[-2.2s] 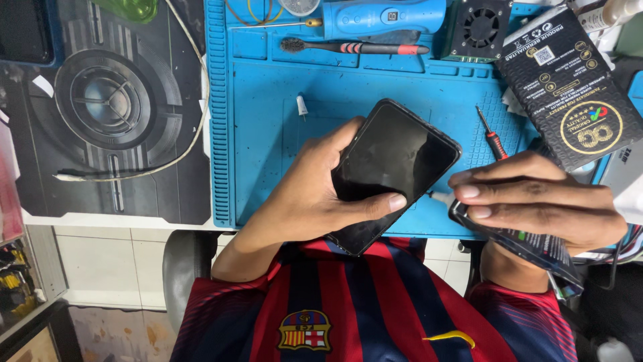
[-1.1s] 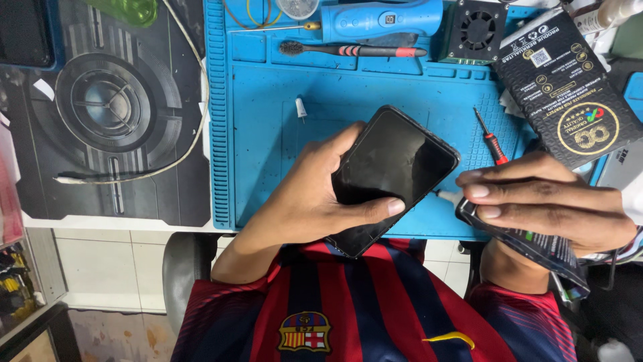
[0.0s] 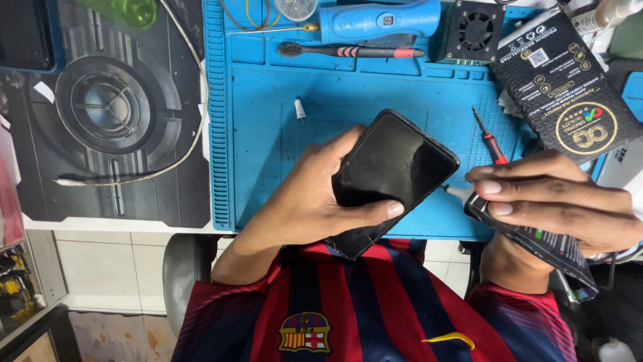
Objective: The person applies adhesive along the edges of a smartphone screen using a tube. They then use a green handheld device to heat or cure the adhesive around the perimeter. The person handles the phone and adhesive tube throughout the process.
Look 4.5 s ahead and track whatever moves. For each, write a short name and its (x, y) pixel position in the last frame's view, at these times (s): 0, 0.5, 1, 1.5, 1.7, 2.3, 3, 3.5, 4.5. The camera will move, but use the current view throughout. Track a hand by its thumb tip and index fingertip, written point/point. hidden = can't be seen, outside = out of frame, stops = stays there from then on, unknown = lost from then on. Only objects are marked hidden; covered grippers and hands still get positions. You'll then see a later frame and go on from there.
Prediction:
black smartphone: (387, 183) (388, 184) (388, 186) (388, 187) (388, 188) (402, 178) (424, 186) (416, 182) (414, 182)
black adhesive tube: (527, 236) (533, 237) (538, 235) (542, 235) (546, 234) (629, 149) (471, 288) (451, 281) (459, 274)
left hand: (400, 214)/(397, 146) (401, 215)/(400, 145) (400, 217)/(397, 155) (401, 219)/(395, 157) (400, 220)/(398, 154) (410, 198)/(386, 169) (420, 182)/(409, 167) (414, 177)/(403, 163) (420, 176)/(398, 161)
right hand: (497, 225)/(496, 200) (494, 219)/(496, 196) (509, 208)/(510, 191) (512, 205)/(519, 187) (522, 208)/(525, 191) (614, 184)/(621, 154) (440, 279)/(475, 255) (413, 254)/(456, 248) (429, 260)/(454, 240)

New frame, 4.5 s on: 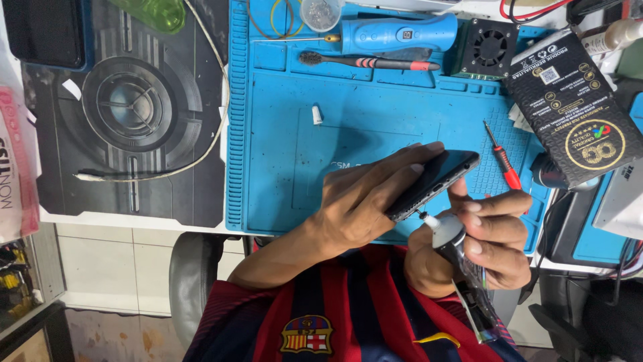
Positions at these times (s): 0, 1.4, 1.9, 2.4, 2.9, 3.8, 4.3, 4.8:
black adhesive tube: (467, 275) (474, 270) (474, 270) (479, 266) (486, 263) (495, 262) (503, 256) (508, 255)
right hand: (438, 260)/(462, 242) (455, 265)/(479, 240) (458, 249)/(480, 238) (471, 252)/(488, 236) (483, 251)/(494, 232) (483, 258)/(500, 229) (488, 240)/(509, 224) (498, 217)/(511, 222)

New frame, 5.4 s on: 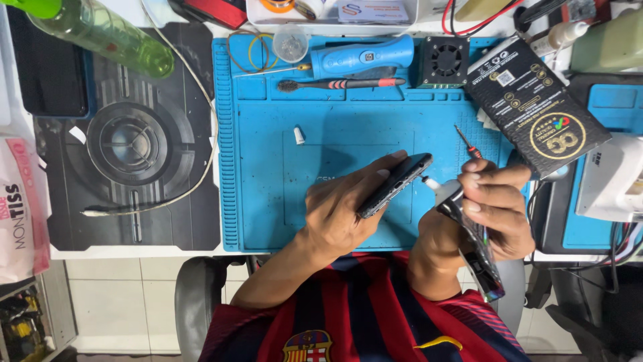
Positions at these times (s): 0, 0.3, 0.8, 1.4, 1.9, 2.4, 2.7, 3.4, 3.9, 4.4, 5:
black smartphone: (393, 185) (395, 187) (396, 190) (392, 189) (394, 189) (374, 178) (363, 176) (379, 211) (360, 190) (394, 227) (381, 186)
black adhesive tube: (470, 236) (476, 238) (483, 236) (483, 230) (478, 240) (533, 241) (529, 216) (480, 280) (484, 297) (534, 278) (548, 262)
left hand: (394, 180)/(381, 168) (395, 183)/(383, 174) (397, 188)/(385, 177) (397, 189)/(383, 179) (397, 186)/(384, 177) (384, 174)/(371, 152) (295, 141)/(338, 82) (341, 244)/(376, 138) (290, 258)/(317, 142) (291, 238)/(393, 186) (371, 246)/(373, 148)
right hand: (464, 215)/(468, 205) (466, 213)/(470, 204) (474, 192)/(479, 202) (468, 182)/(479, 196) (467, 232)/(471, 207) (508, 222)/(524, 207) (502, 210)/(511, 184) (426, 245)/(460, 230) (455, 262)/(488, 253) (504, 222)/(533, 213) (498, 223)/(528, 191)

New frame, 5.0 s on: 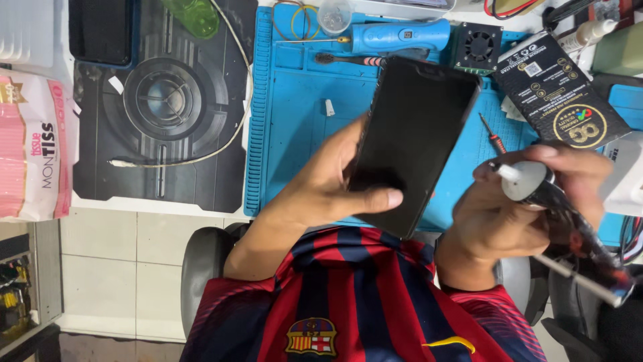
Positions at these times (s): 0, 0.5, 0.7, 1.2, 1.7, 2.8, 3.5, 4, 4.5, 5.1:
black smartphone: (412, 146) (400, 117) (397, 113) (391, 108) (392, 107) (374, 86) (383, 94) stops
black adhesive tube: (568, 223) (522, 225) (519, 247) (492, 241) (486, 247) (562, 155) (556, 167) (528, 169) (508, 196) (490, 210)
left hand: (399, 201)/(406, 112) (408, 186)/(382, 65) (407, 176)/(380, 62) (406, 167)/(384, 70) (408, 164)/(383, 66) (396, 137)/(359, 50) (401, 137)/(379, 62) (403, 134)/(381, 65) (402, 137)/(375, 64) (404, 141)/(374, 63)
right hand: (521, 186)/(552, 158) (489, 206)/(487, 194) (488, 238)/(477, 219) (481, 231)/(465, 208) (469, 234)/(462, 213) (589, 158)/(570, 139) (555, 147)/(533, 144) (499, 165)/(504, 122) (475, 184)/(474, 166) (457, 212)/(459, 187)

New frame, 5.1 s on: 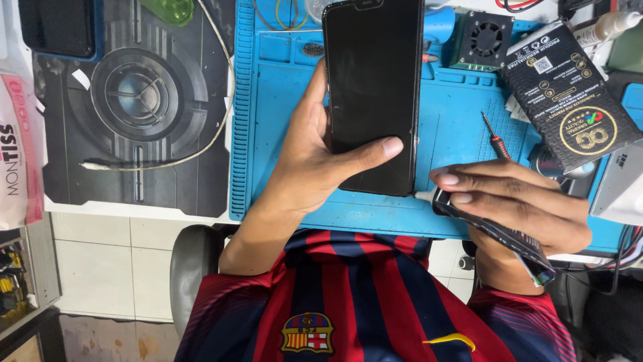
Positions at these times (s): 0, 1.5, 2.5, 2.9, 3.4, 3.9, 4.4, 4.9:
black smartphone: (373, 97) (394, 109) (402, 118) (405, 121) (408, 124) (412, 128) (415, 131) (415, 134)
black adhesive tube: (489, 226) (493, 238) (489, 239) (488, 240) (488, 241) (492, 239) stops
left hand: (396, 147)/(364, 55) (405, 166)/(388, 71) (407, 177)/(398, 83) (408, 182)/(400, 87) (408, 187)/(403, 91) (410, 190)/(405, 92) (410, 194)/(407, 94) (411, 198)/(408, 93)
right hand: (452, 226)/(456, 199) (457, 228)/(460, 200) (460, 232)/(460, 203) (467, 234)/(469, 206) (467, 236)/(470, 207) (471, 236)/(466, 204) (472, 228)/(470, 196) (471, 241)/(469, 208)

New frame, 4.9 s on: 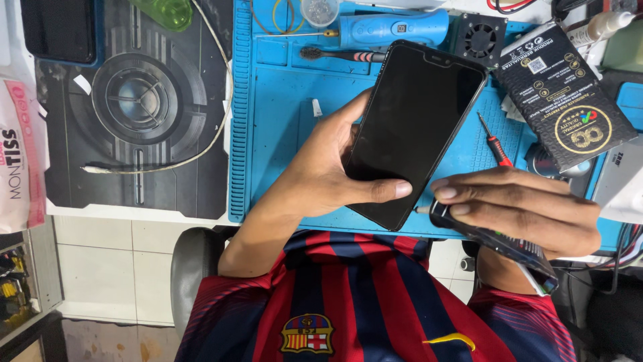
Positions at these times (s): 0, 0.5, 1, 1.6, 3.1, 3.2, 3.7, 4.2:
black smartphone: (411, 135) (413, 137) (414, 139) (416, 141) (418, 145) stops
black adhesive tube: (490, 237) (494, 238) (493, 239) (503, 232) (509, 229) (508, 229) (511, 228) (515, 226)
left hand: (409, 198)/(404, 94) (409, 200)/(406, 97) (408, 201)/(408, 100) (410, 204)/(409, 103) (409, 208)/(414, 109) (410, 208)/(415, 109) (410, 207)/(413, 107) (410, 210)/(417, 112)
right hand: (468, 239)/(465, 207) (469, 232)/(472, 205) (465, 236)/(470, 208) (479, 220)/(480, 193) (486, 224)/(482, 190) (493, 226)/(490, 191) (481, 222)/(486, 190) (494, 216)/(497, 180)

